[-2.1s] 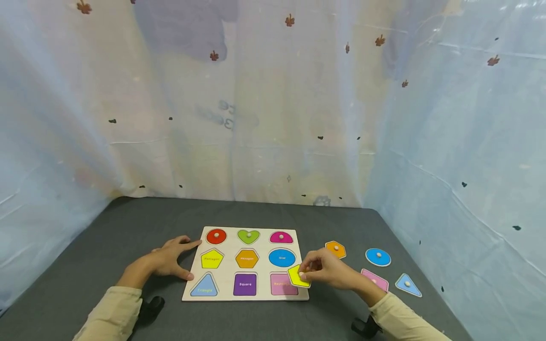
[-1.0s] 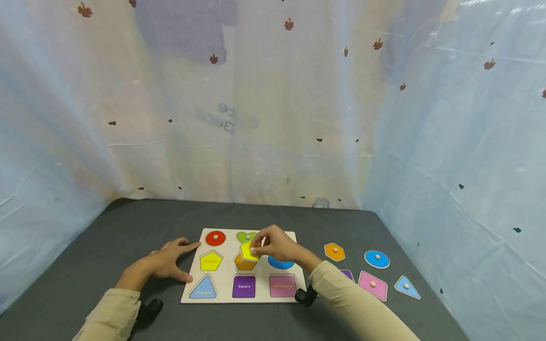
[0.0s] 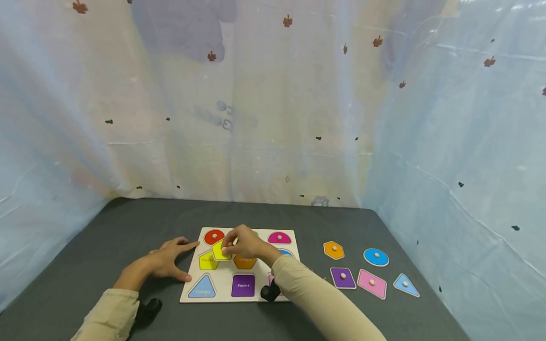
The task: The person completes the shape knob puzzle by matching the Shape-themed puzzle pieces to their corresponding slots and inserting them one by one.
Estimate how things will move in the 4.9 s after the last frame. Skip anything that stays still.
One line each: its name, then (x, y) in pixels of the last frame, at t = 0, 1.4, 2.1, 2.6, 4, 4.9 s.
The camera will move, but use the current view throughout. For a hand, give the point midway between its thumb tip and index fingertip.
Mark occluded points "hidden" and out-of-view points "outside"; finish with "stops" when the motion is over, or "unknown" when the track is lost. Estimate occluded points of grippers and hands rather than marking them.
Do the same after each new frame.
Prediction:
yellow pentagon puzzle piece: (223, 250) (209, 260) stops
right hand: (218, 253) (206, 261) (206, 263) (204, 260) (283, 234) (322, 240)

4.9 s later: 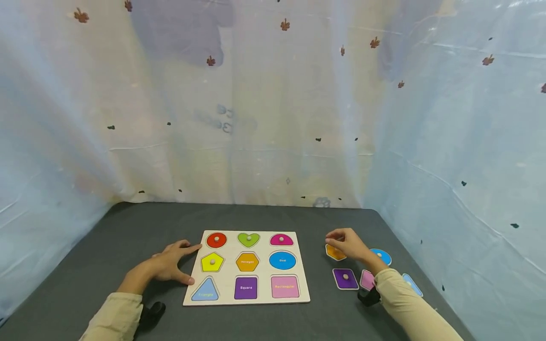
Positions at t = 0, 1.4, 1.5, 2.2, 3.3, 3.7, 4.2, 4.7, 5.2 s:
orange hexagon puzzle piece: (335, 252) (336, 249) (335, 249) (315, 236) (257, 253) (248, 257) (247, 259) stops
right hand: (324, 241) (333, 250) (332, 249) (312, 236) (253, 253) (244, 257) (244, 260) stops

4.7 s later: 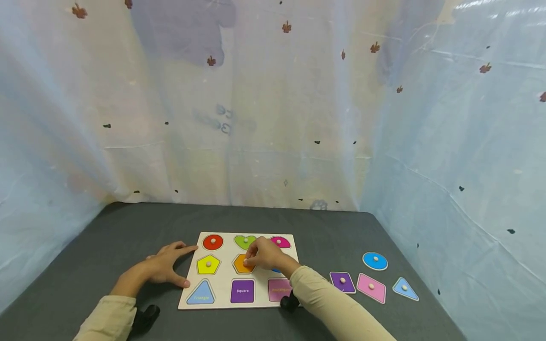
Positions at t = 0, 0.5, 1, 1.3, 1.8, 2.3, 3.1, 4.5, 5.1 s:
right hand: (242, 265) (241, 266) (240, 264) (243, 255) (272, 247) (306, 245) (347, 247) (374, 259) (372, 257)

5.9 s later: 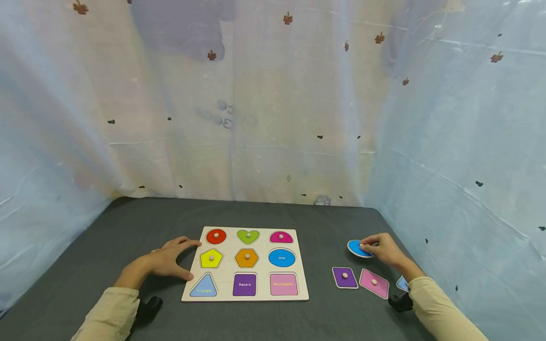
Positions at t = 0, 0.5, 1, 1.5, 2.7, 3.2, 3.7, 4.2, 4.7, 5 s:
blue oval puzzle piece: (361, 248) (346, 248) (330, 251) (314, 252) (285, 255) stops
right hand: (358, 248) (343, 246) (328, 249) (310, 251) (282, 255) (278, 256) (277, 257) (289, 247) (313, 253) (328, 260)

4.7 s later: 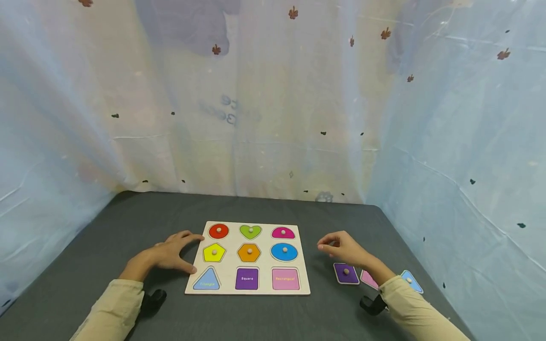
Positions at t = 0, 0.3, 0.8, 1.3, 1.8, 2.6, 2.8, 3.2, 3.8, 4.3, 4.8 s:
light blue triangle puzzle piece: (410, 281) (410, 281) (410, 281) (410, 281) (410, 281) (407, 278) (403, 275) (386, 270) (371, 264) (352, 264) (332, 260)
right hand: (315, 248) (330, 256) (348, 260) (376, 264) (402, 276) (404, 279) (400, 275) (381, 271) (366, 266) (347, 266) (326, 263)

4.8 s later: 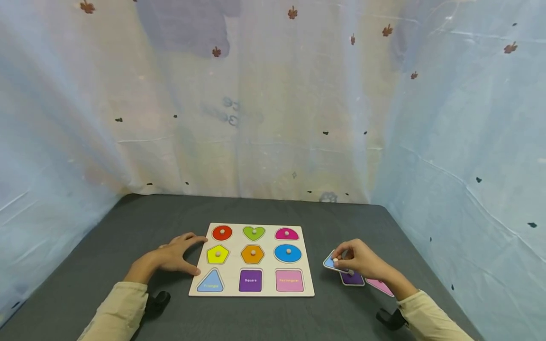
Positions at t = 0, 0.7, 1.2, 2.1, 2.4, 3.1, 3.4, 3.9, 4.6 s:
light blue triangle puzzle piece: (334, 262) (310, 268) (294, 268) (262, 270) (251, 270) (227, 274) (216, 278) (210, 283) (210, 283)
right hand: (330, 264) (304, 269) (288, 271) (257, 273) (245, 273) (221, 278) (211, 281) (203, 286) (202, 285)

